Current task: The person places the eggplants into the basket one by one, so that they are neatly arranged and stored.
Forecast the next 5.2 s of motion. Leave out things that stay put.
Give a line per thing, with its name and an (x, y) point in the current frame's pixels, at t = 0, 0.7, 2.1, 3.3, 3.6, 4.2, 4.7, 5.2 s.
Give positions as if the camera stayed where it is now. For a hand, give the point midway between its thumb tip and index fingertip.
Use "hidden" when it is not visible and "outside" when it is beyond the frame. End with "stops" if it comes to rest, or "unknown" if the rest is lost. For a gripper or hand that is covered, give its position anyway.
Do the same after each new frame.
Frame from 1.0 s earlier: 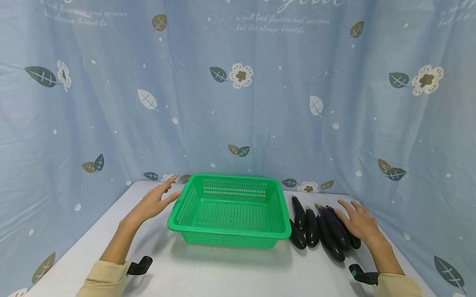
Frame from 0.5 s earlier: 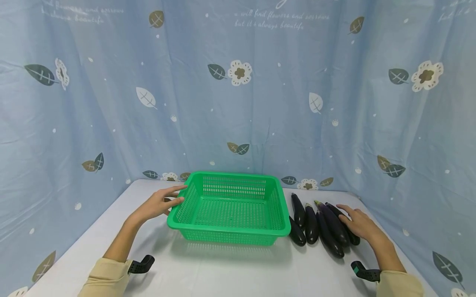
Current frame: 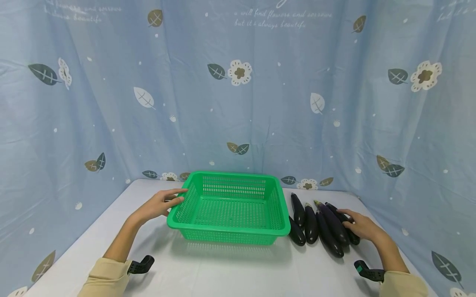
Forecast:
small dark eggplant: (346, 224) (346, 224) (351, 216) (328, 206) (324, 204) (317, 201) (312, 196) (304, 194)
right hand: (342, 218) (343, 220) (349, 213) (324, 204) (320, 202) (313, 198) (307, 194) (299, 191)

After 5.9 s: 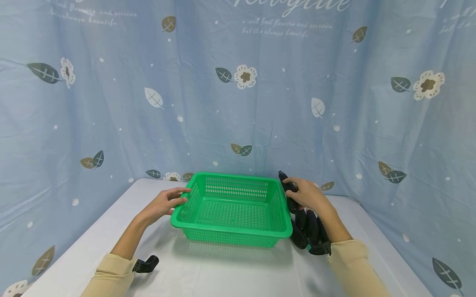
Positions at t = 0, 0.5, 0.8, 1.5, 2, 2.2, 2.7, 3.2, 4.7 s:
small dark eggplant: (289, 191) (277, 191) (271, 193) (261, 198) (251, 202) (247, 203) (242, 205) (235, 206) (219, 212)
right hand: (284, 188) (271, 188) (266, 189) (253, 194) (244, 198) (239, 199) (233, 201) (227, 202) (210, 208)

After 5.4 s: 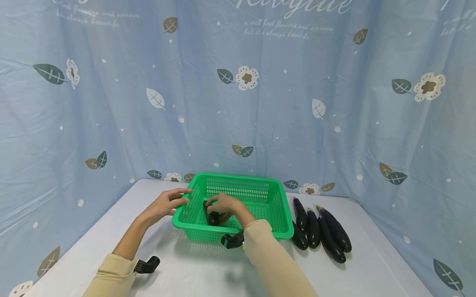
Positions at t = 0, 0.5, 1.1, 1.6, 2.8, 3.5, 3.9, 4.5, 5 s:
right hand: (203, 210) (200, 212) (196, 215) (196, 216) (197, 218) (201, 218) (204, 219) (218, 219) (228, 219)

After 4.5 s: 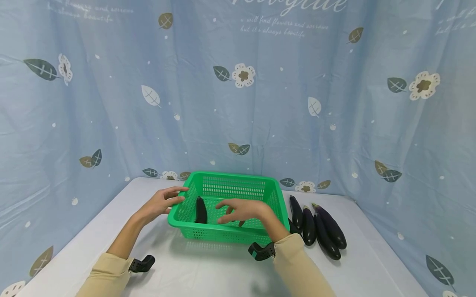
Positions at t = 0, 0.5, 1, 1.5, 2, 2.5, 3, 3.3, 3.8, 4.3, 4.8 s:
right hand: (214, 218) (224, 217) (238, 211) (254, 204) (271, 200) (290, 204) (300, 206) (304, 206) (312, 208) (323, 210) (326, 216)

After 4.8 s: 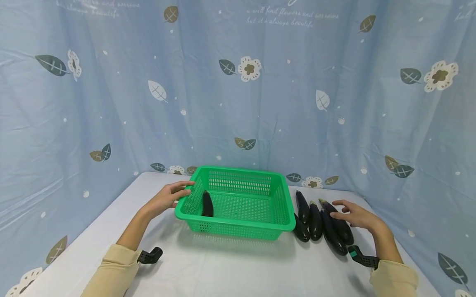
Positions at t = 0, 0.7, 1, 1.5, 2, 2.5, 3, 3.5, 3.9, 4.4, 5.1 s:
large purple eggplant with green stem: (338, 222) (338, 221) (338, 221) (338, 221) (339, 222) (341, 222) (341, 221) (342, 221) (342, 219) (342, 216) (338, 212)

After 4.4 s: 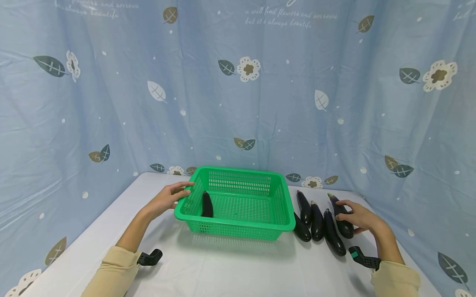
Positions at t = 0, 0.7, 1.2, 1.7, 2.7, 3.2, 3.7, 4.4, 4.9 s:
large purple eggplant with green stem: (341, 216) (338, 212) (336, 210) (332, 209) (320, 208) (312, 207) (306, 207) (300, 206) (298, 203)
right hand: (337, 211) (334, 208) (331, 206) (326, 204) (313, 203) (307, 202) (301, 202) (296, 201) (294, 198)

